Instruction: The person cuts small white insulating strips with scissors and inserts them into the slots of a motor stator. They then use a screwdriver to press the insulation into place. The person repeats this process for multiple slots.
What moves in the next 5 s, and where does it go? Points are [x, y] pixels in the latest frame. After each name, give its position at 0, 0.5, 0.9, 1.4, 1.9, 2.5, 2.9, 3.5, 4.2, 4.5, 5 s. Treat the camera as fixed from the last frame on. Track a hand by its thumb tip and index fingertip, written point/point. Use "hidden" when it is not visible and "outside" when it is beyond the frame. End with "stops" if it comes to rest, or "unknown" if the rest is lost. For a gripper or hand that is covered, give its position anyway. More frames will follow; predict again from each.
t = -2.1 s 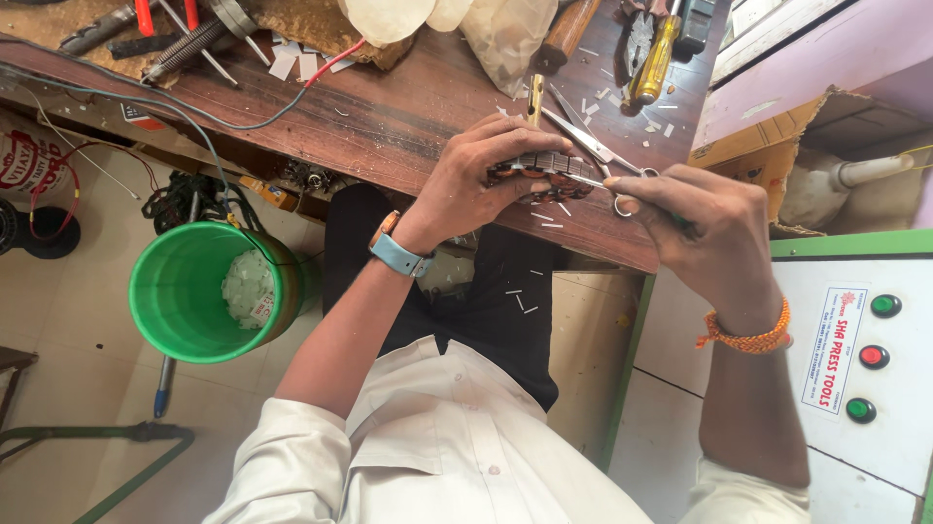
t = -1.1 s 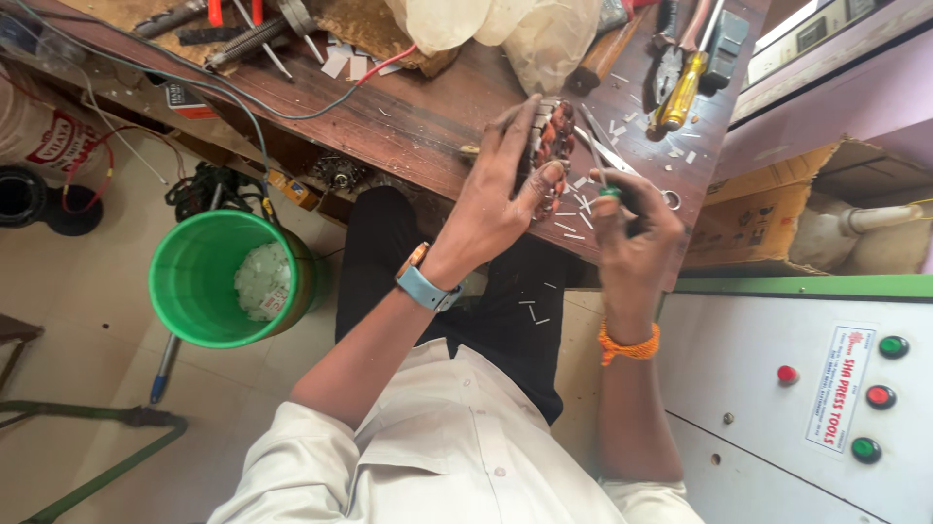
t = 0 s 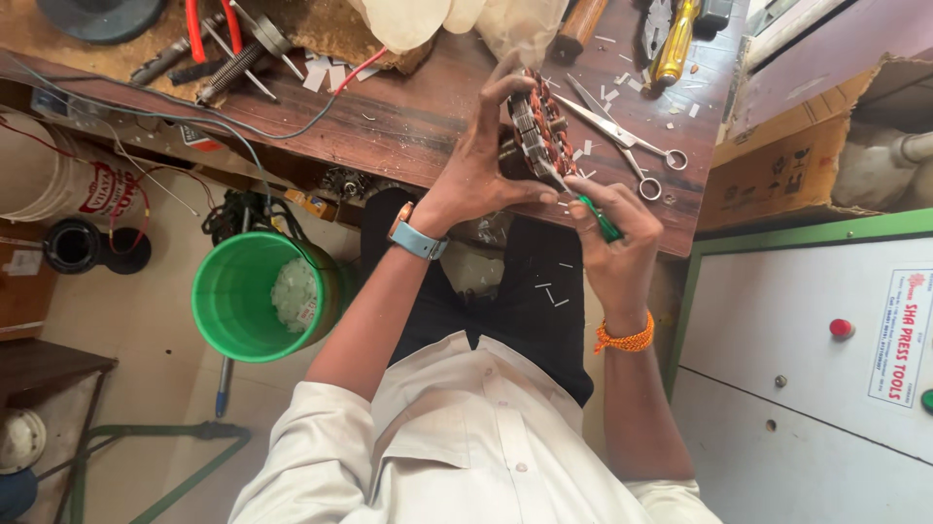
copper-wound motor stator: [539, 131] [539, 134] [541, 141] [542, 132] [531, 115] [532, 118] [540, 127] [542, 133] [540, 124] stops
green-handled screwdriver: [589, 208] [596, 210] [612, 188] [570, 192] [605, 195] [604, 190] [607, 194] [637, 142] [567, 189] [671, 176] [631, 152]
left hand: [558, 198]/[525, 78] [553, 200]/[533, 72] [552, 210]/[534, 90] [560, 191]/[518, 73] [560, 165]/[487, 58] [541, 151]/[493, 70] [554, 174]/[504, 72] [562, 190]/[517, 83] [562, 164]/[513, 65] [571, 165]/[515, 63] [556, 149]/[509, 60]
right hand: [571, 201]/[572, 181] [574, 198]/[576, 172] [595, 186]/[583, 158] [564, 198]/[566, 162] [620, 193]/[604, 170] [604, 189]/[603, 164] [585, 194]/[592, 163] [624, 158]/[585, 131] [564, 189]/[571, 151] [688, 168]/[666, 145] [647, 142]/[634, 130]

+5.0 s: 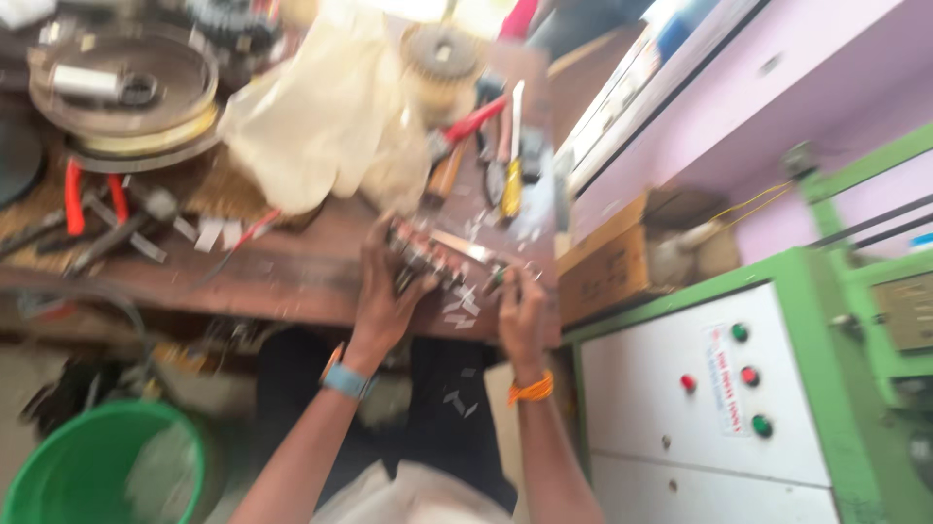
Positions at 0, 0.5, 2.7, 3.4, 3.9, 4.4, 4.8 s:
copper-wound motor stator: [424, 256] [434, 259] [380, 240] [397, 245] [406, 251] [413, 260] [411, 261]
green-handled screwdriver: [499, 274] [481, 277] [472, 249] [509, 323] [499, 322] [489, 341] [461, 332]
left hand: [438, 279]/[389, 215] [444, 284]/[396, 221] [426, 263]/[354, 204] [415, 278]/[373, 226] [410, 273]/[396, 239] [426, 284]/[399, 239] [420, 283]/[395, 238]
right hand: [508, 266]/[497, 257] [470, 269]/[475, 264] [477, 250]/[490, 230] [489, 325]/[501, 311] [478, 328]/[523, 288] [471, 346]/[489, 326] [436, 323]/[455, 314]

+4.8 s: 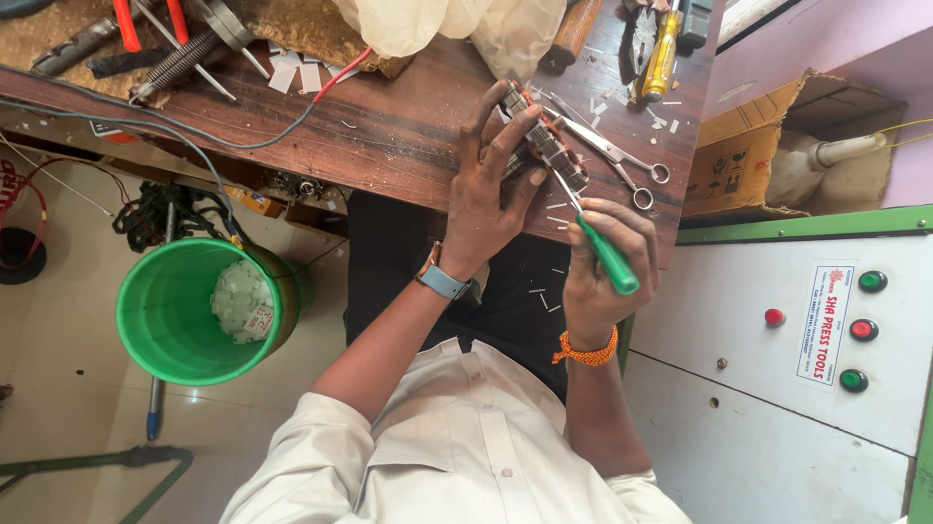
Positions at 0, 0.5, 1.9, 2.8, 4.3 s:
green-handled screwdriver: [595, 239] [575, 249] [586, 246] [608, 238] [614, 259]
left hand: [546, 167]/[533, 106] [556, 180]/[537, 111] [559, 177]/[536, 110] [550, 186]/[514, 96] [552, 205]/[521, 110]
right hand: [568, 223]/[590, 215] [552, 223]/[567, 209] [564, 223]/[577, 214] [593, 233]/[598, 219] [603, 254]/[608, 241]

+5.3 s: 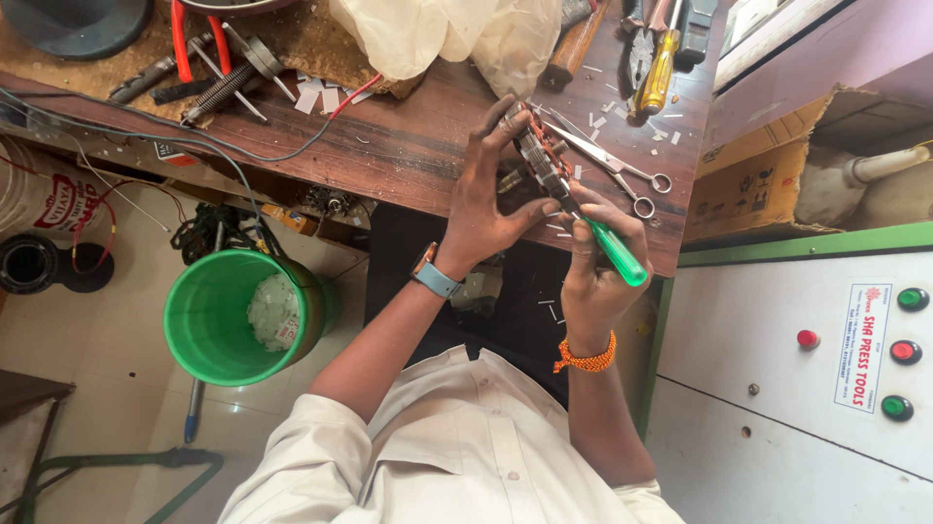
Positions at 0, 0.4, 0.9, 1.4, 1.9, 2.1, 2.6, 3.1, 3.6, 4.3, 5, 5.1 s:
green-handled screwdriver: [602, 236] [620, 232] [615, 248] [587, 243] [617, 253] [643, 239] [636, 221] [655, 245] [638, 230] [606, 233] [615, 251] [643, 243]
left hand: [561, 205]/[523, 113] [565, 207]/[525, 125] [578, 201]/[526, 106] [575, 201]/[520, 109] [575, 196]/[524, 114] [580, 206]/[536, 127] [575, 212]/[532, 131] [567, 203]/[515, 101] [570, 188]/[505, 94] [572, 196]/[514, 102] [569, 200]/[518, 113] [574, 203]/[517, 115]
right hand: [575, 218]/[588, 207] [600, 220]/[612, 204] [594, 241]/[610, 228] [566, 226]/[579, 219] [599, 238]/[615, 226] [629, 232]/[640, 221] [614, 214]/[625, 202] [643, 241]/[652, 231] [618, 222]/[634, 211] [585, 223]/[602, 214] [607, 239]/[620, 228] [629, 236]/[642, 227]

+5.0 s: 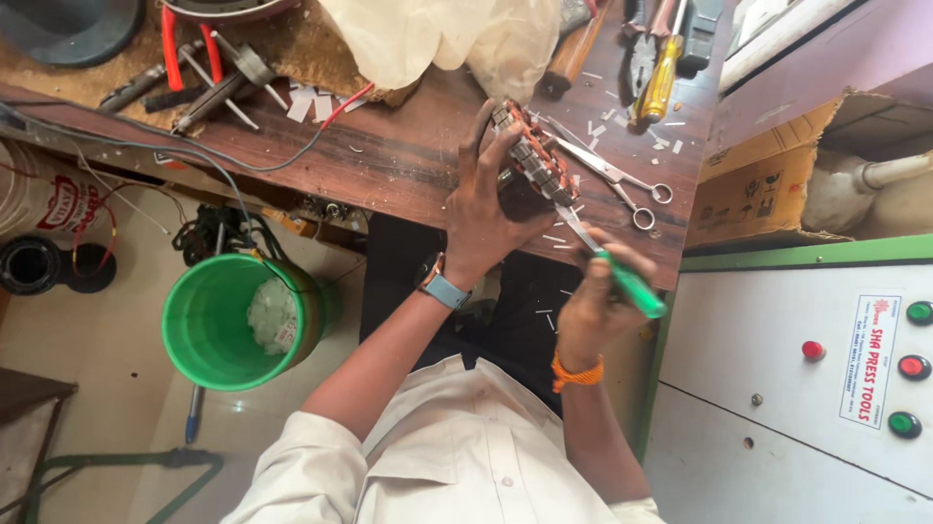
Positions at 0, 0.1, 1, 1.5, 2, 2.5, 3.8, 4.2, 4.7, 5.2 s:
copper-wound motor stator: [534, 154] [533, 155] [534, 159] [534, 159] [551, 141] [545, 152] [525, 139] [525, 137] [532, 147] [529, 147]
green-handled screwdriver: [612, 265] [641, 257] [639, 231] [617, 249] [651, 247] [679, 245] [573, 227] [592, 215] [654, 226] [619, 231]
left hand: [566, 212]/[513, 125] [571, 215]/[512, 127] [569, 216]/[515, 130] [564, 218]/[510, 134] [585, 205]/[541, 117] [581, 199]/[513, 106] [573, 202]/[492, 106] [570, 197]/[497, 109] [580, 199]/[505, 120] [577, 198]/[505, 122]
right hand: [604, 253]/[617, 242] [626, 250]/[640, 240] [616, 223]/[635, 206] [596, 240]/[611, 228] [679, 158]/[677, 151] [688, 240]/[675, 235] [545, 209]/[571, 201] [566, 204]/[575, 182] [628, 215]/[649, 188] [595, 223]/[612, 200]

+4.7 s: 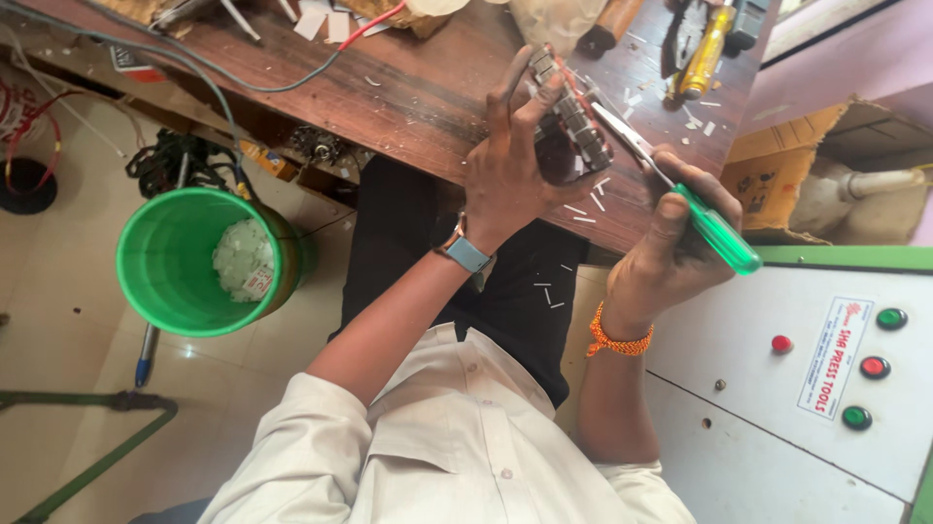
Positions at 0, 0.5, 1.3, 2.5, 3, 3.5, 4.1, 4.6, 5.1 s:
copper-wound motor stator: [569, 111] [566, 111] [564, 110] [571, 114] [572, 119] [575, 121] [577, 128] [574, 129] [571, 122]
green-handled screwdriver: [697, 213] [653, 213] [650, 197] [629, 226] [646, 212] [650, 230] [642, 224] [654, 186] [727, 217]
left hand: [607, 175]/[548, 76] [604, 174]/[548, 78] [599, 175]/[542, 77] [600, 178]/[545, 67] [606, 185]/[549, 77] [601, 185]/[558, 92] [599, 189]/[565, 103] [584, 179]/[572, 90] [592, 174]/[547, 48]
right hand: [674, 197]/[695, 172] [631, 203]/[648, 180] [622, 180]/[637, 159] [606, 209]/[622, 191] [617, 196]/[636, 173] [629, 209]/[643, 195] [613, 197]/[631, 181] [628, 167]/[639, 155] [682, 199]/[700, 190]

